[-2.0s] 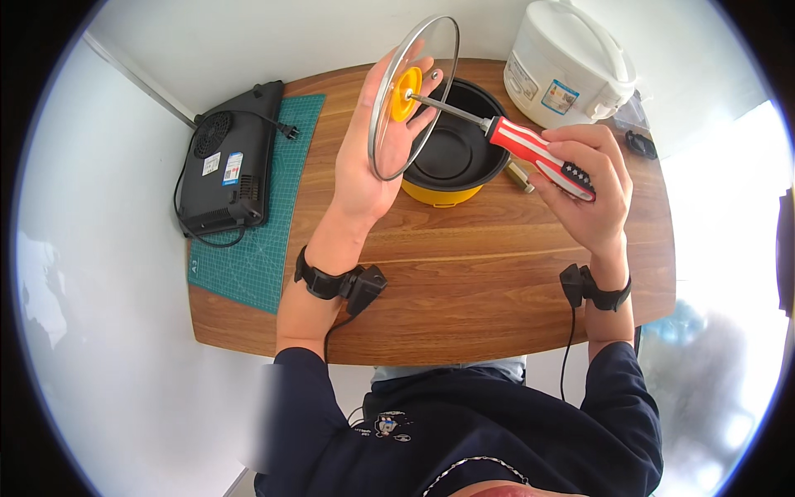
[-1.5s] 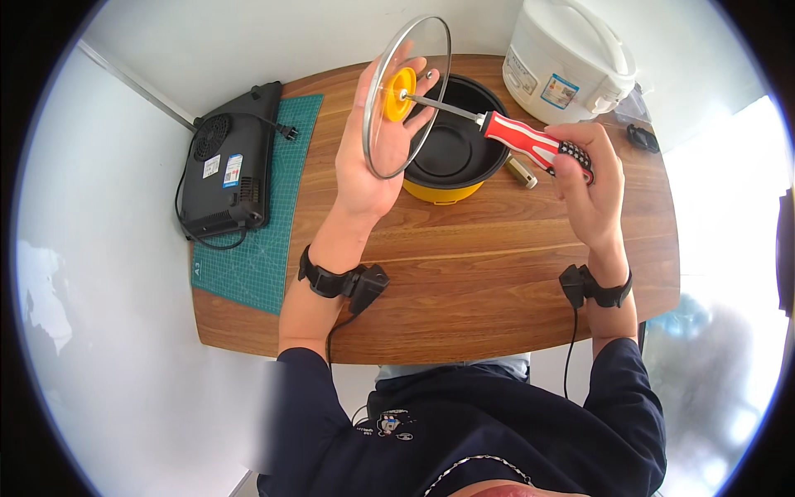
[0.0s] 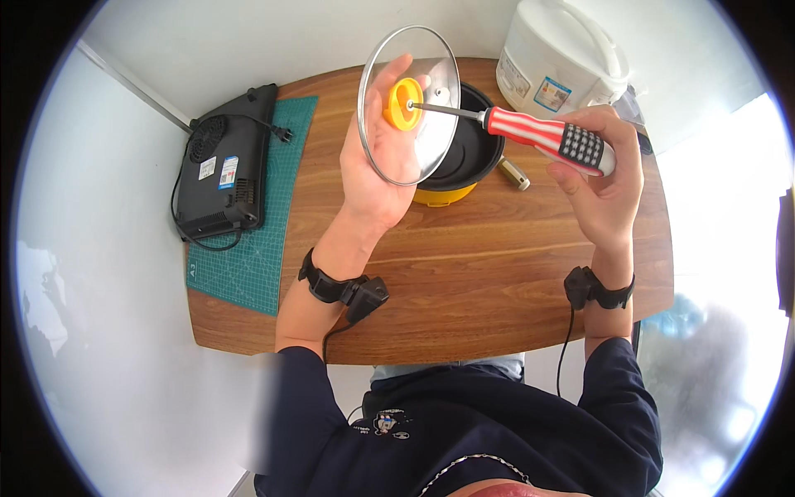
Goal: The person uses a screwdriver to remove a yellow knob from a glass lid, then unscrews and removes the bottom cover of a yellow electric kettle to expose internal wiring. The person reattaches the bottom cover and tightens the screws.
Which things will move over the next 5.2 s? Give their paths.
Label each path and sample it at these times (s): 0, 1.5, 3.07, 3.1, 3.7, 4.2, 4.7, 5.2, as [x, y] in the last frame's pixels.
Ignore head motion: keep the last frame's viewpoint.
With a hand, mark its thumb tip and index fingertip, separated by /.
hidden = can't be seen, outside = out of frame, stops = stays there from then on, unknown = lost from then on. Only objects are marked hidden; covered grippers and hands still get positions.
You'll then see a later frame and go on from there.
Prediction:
stars-and-stripes screwdriver: [519, 127] [521, 108] [522, 107] [521, 103] [512, 101] [499, 89] stops
glass lid: [409, 106] [422, 112] [422, 112] [421, 110] [413, 109] [401, 97] [396, 94] [394, 92]
yellow lid knob: [404, 104] [408, 114] [409, 115] [409, 114] [406, 110] [398, 96] [389, 93] [388, 92]
small knob screw: [411, 106] [424, 111] [424, 110] [422, 108] [415, 106] [404, 96] [398, 91] [395, 91]
left hand: [369, 93]/[405, 62] [383, 98]/[426, 80] [378, 89]/[424, 76] [379, 88]/[424, 75] [372, 90]/[414, 72] [362, 83]/[398, 57] [355, 80]/[392, 52] [354, 80]/[387, 50]
right hand: [550, 156]/[576, 113] [560, 116]/[589, 78] [573, 103]/[591, 76] [578, 103]/[594, 72] [571, 91]/[581, 58] [553, 81]/[556, 56] [553, 76]/[553, 56] [542, 91]/[548, 54]

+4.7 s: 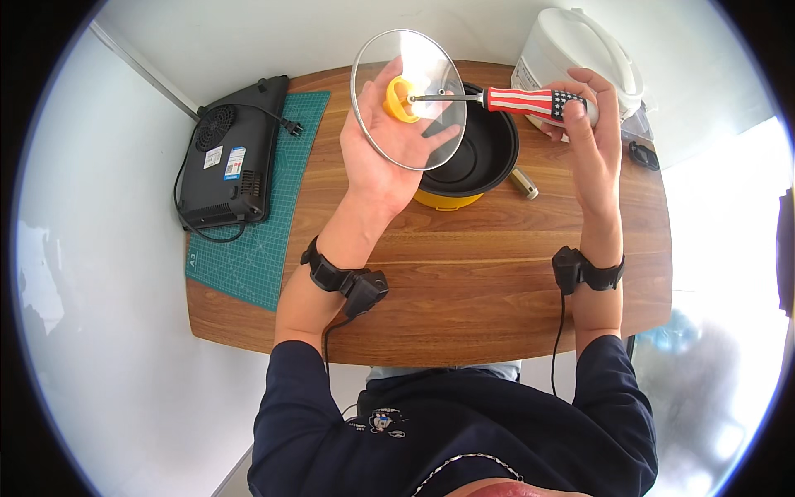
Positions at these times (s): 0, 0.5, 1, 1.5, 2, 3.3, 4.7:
stars-and-stripes screwdriver: [507, 101] [506, 104] [503, 107] [506, 110] [564, 47] [439, 89] [429, 93]
left hand: [369, 85]/[407, 58] [368, 85]/[402, 55] [364, 83]/[403, 64] [367, 82]/[413, 65] [367, 82]/[411, 63] [385, 88]/[428, 68] [392, 92]/[429, 71]
right hand: [566, 93]/[568, 72] [555, 107]/[563, 70] [547, 128]/[542, 88] [550, 132]/[543, 91] [596, 88]/[561, 68] [439, 108]/[448, 103] [435, 114]/[437, 98]

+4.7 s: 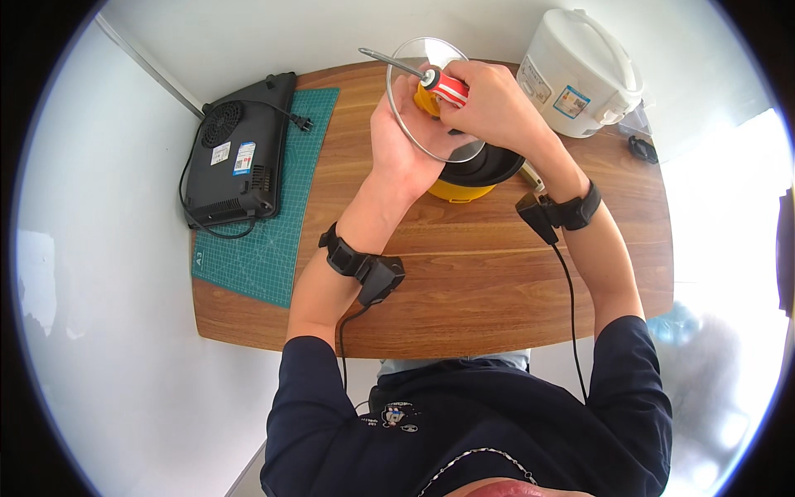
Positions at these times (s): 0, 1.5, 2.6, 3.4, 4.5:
stars-and-stripes screwdriver: [441, 84] [465, 82] [495, 81] [565, 162] [555, 120]
glass lid: [432, 101] [439, 97] [438, 99] [437, 101] [465, 106]
small knob screw: hidden [442, 96] [476, 96] hidden hidden
left hand: [406, 83]/[442, 64] [389, 67]/[456, 64] [384, 69]/[436, 68] [378, 69]/[436, 73] [403, 72]/[444, 73]
right hand: [447, 105]/[448, 90] [450, 99]/[463, 91] [484, 95]/[488, 83] [571, 169]/[570, 161] [531, 124]/[521, 107]

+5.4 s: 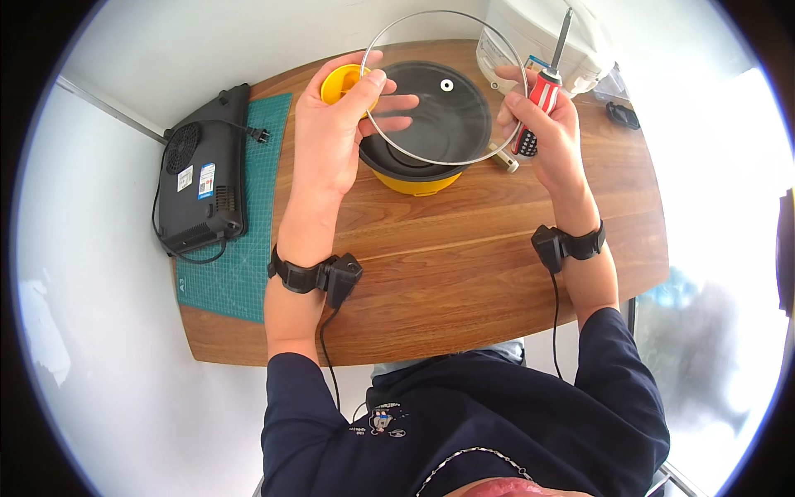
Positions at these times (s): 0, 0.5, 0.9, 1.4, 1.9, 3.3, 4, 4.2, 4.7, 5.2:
stars-and-stripes screwdriver: [545, 87] [577, 83] [568, 81] [563, 83] [547, 86] [551, 82] [546, 96] [547, 114] [543, 120] [551, 88]
glass lid: [443, 87] [477, 57] [474, 59] [472, 70] [438, 91] [342, 88] [334, 97] stops
yellow lid knob: [343, 84] [332, 80] [287, 92] [310, 119] hidden [293, 130] stops
left hand: [378, 72]/[378, 58] [306, 61]/[350, 57] [280, 76]/[287, 72] [305, 107]/[299, 108] [358, 68]/[380, 74] [314, 92]/[312, 100] [307, 106]/[290, 105] [308, 107]/[291, 103] [308, 108]/[292, 106] [351, 79]/[350, 64]
right hand: [511, 94]/[498, 73] [542, 80]/[531, 57] [536, 77]/[525, 59] [530, 82]/[519, 66] [511, 93]/[494, 75] [523, 85]/[519, 82] [533, 102]/[539, 104] [541, 125]/[547, 120] [549, 136]/[550, 127] [513, 108]/[513, 106]

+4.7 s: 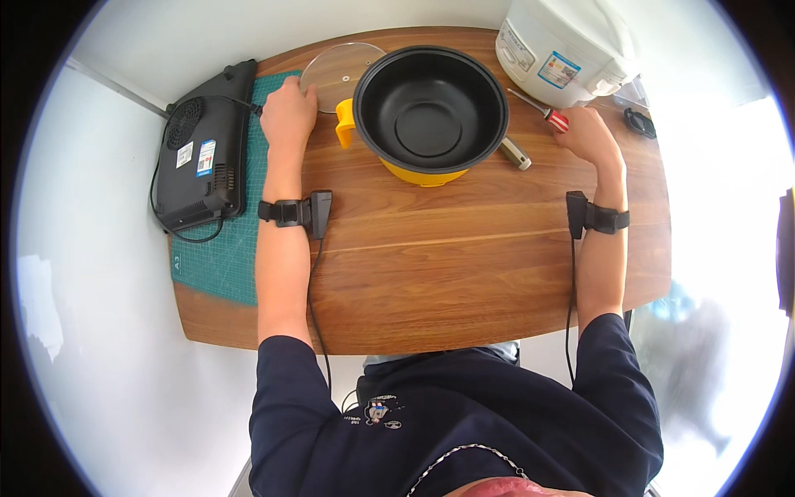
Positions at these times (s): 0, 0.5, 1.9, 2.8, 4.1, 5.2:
stars-and-stripes screwdriver: [555, 118] [570, 85] [511, 54] [510, 56] [528, 43] [489, 54]
yellow electric kettle pot: [430, 116] [430, 116] [430, 116] [432, 110] [365, 40] [358, 48]
left hand: [312, 87]/[295, 84] [359, 57]/[360, 42] [296, 126]/[296, 121] [444, 185]/[437, 154] [270, 53]/[292, 38] [264, 54]/[292, 41]
right hand: [560, 135]/[561, 126] [529, 102]/[529, 99] [489, 64]/[487, 52] [486, 64]/[486, 56] [521, 63]/[521, 44] [508, 72]/[518, 52]

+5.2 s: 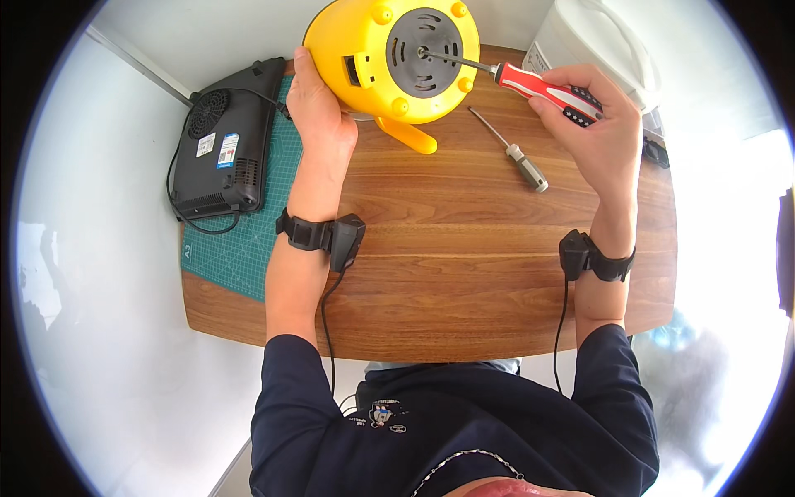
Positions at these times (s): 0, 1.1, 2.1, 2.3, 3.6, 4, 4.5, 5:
stars-and-stripes screwdriver: [519, 80] [523, 76] [533, 88] [546, 90] [534, 80] [542, 86] [542, 86] [538, 68]
yellow electric kettle pot: [390, 57] [387, 61] [397, 70] [407, 70] [394, 65] [411, 76] [432, 84] [430, 78]
left hand: [296, 54]/[325, 43] [296, 57]/[326, 48] [307, 58]/[338, 52] [313, 59]/[346, 51] [304, 59]/[336, 52] [324, 59]/[353, 52] [351, 69]/[373, 62] [348, 71]/[374, 61]
right hand: [535, 100]/[547, 81] [565, 77]/[559, 81] [576, 91]/[595, 76] [580, 114]/[605, 81] [577, 87]/[587, 72] [578, 101]/[597, 66] [575, 83]/[595, 63] [586, 74]/[592, 51]

